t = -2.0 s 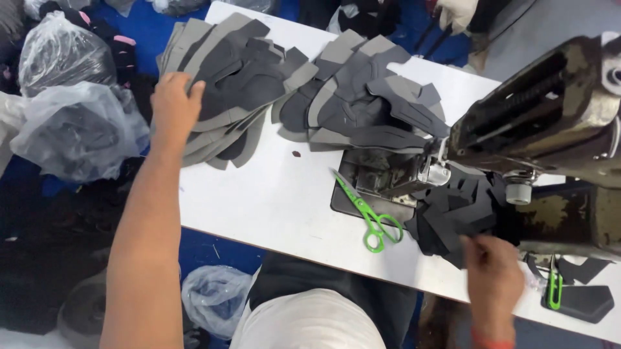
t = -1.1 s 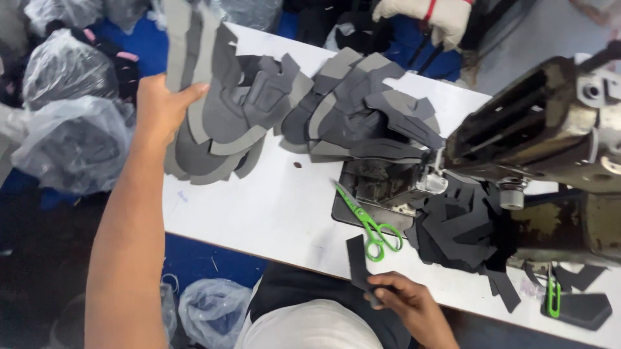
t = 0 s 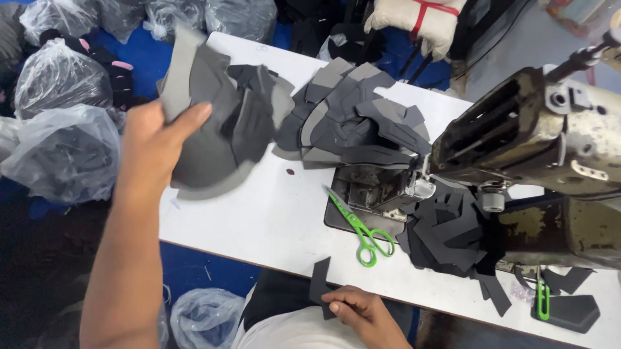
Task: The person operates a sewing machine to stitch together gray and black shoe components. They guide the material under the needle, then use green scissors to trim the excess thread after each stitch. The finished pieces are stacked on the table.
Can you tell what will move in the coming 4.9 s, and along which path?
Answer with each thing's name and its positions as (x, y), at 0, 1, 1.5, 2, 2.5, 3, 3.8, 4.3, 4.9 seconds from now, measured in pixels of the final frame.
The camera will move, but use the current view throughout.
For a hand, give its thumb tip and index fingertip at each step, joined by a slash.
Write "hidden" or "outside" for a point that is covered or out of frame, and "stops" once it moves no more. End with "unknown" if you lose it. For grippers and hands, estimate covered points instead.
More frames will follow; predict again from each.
gray and black shoe upper: (221, 116) (402, 246) (401, 249) (430, 250) (430, 242) (403, 245) (379, 243) stops
black angled fabric strip: (319, 284) (490, 267) (375, 253) (419, 281) (423, 276) (396, 274) (430, 244) (358, 248) (353, 243)
left hand: (208, 114)/(204, 109) (372, 268)/(371, 254) (359, 263)/(363, 266) (382, 259)/(384, 262) (388, 268)/(382, 274) (361, 264)/(357, 263) (350, 258)/(354, 244) (343, 259)/(354, 251) (359, 256)/(361, 241)
right hand: (333, 307)/(325, 302) (477, 303)/(495, 289) (381, 288)/(384, 271) (427, 287)/(427, 282) (436, 284)/(437, 275) (412, 280)/(413, 273) (426, 282)/(432, 277) (366, 278)/(367, 264) (399, 269)/(394, 258)

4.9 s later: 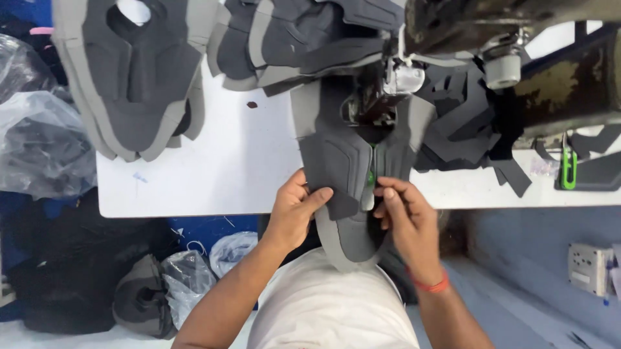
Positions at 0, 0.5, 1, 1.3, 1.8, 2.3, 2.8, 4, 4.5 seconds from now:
gray and black shoe upper: (359, 174) (370, 182) (368, 182) (367, 183) (369, 188) (372, 192) (390, 188) (388, 185) (379, 185)
black angled fabric strip: (322, 179) (332, 181) (329, 182) (329, 183) (325, 189) (325, 189) (329, 188) (327, 190) (335, 196)
left hand: (332, 194)/(333, 175) (346, 201)/(339, 185) (345, 203)/(339, 186) (345, 204)/(342, 184) (359, 222)/(357, 211) (362, 221)/(355, 206) (362, 219)/(358, 207) (363, 220)/(359, 209) (372, 228)/(371, 216)
right hand: (383, 197)/(376, 184) (393, 207)/(383, 183) (378, 219)/(382, 181) (379, 218)/(383, 182) (395, 216)/(409, 187) (428, 212)/(422, 195) (427, 221)/(429, 203) (427, 216)/(429, 197) (442, 211)/(466, 192)

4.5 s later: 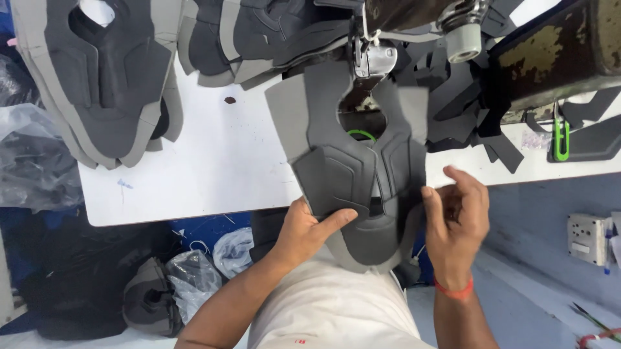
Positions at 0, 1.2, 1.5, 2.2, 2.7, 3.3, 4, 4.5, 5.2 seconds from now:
gray and black shoe upper: (357, 170) (387, 170) (385, 168) (386, 168) (375, 172) (379, 160) (370, 149) (363, 129) (365, 119)
black angled fabric strip: (313, 184) (356, 188) (354, 184) (355, 191) (351, 195) (351, 182) (346, 168) (340, 139) (342, 118)
left hand: (353, 215)/(351, 203) (373, 198)/(364, 169) (371, 191)/(365, 166) (364, 184)/(362, 175) (349, 170)/(334, 180) (353, 148)/(334, 162) (347, 133)/(339, 140) (342, 92)/(335, 101) (340, 69)/(340, 76)
right hand: (424, 192)/(447, 170) (395, 225)/(399, 210) (395, 225)/(400, 211) (395, 223)/(400, 212) (392, 222)/(407, 184) (390, 209)/(404, 174) (381, 201)/(397, 165) (378, 169)/(396, 127) (381, 147)/(404, 94)

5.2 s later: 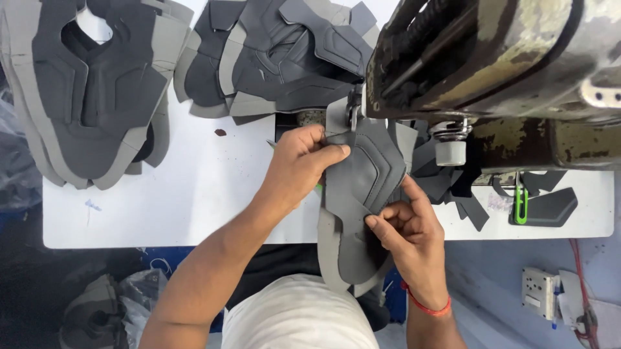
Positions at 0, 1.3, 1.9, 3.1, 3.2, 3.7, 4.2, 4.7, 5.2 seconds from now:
gray and black shoe upper: (361, 194) (362, 172) (366, 158) (326, 152) (325, 151) (326, 133) (334, 129) (342, 136) (358, 137)
black angled fabric strip: (341, 189) (343, 158) (345, 134) (340, 130) (341, 128) hidden hidden hidden hidden
left hand: (345, 149)/(344, 154) (347, 144)/(332, 123) (343, 140)/(329, 100) (336, 147)/(354, 94) (336, 145)/(357, 91) (341, 116)/(368, 66) (347, 111)/(364, 57) (346, 106)/(366, 60) (342, 125)/(330, 81)
right hand: (373, 220)/(398, 174) (380, 181)/(400, 137) (381, 157)/(394, 141) (376, 144)/(390, 122) (374, 143)/(385, 121) (383, 122)/(383, 124) (371, 183)/(323, 196) (347, 177)/(329, 179) (405, 169)/(410, 143)

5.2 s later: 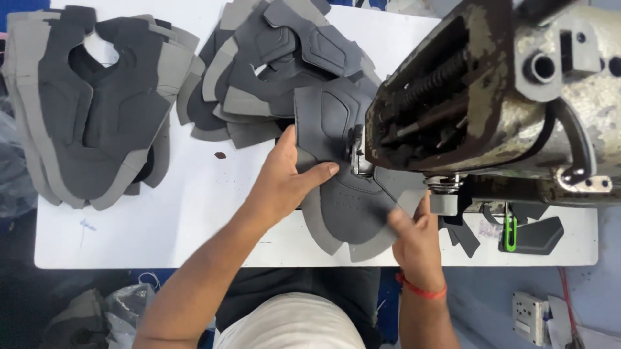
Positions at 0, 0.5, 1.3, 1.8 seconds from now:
left hand: (336, 167)/(326, 124) (339, 165)/(317, 135) (322, 160)/(309, 137) (284, 126)/(253, 99)
right hand: (395, 204)/(400, 179) (390, 185)/(405, 161) (376, 215)/(370, 203) (322, 247)/(338, 239)

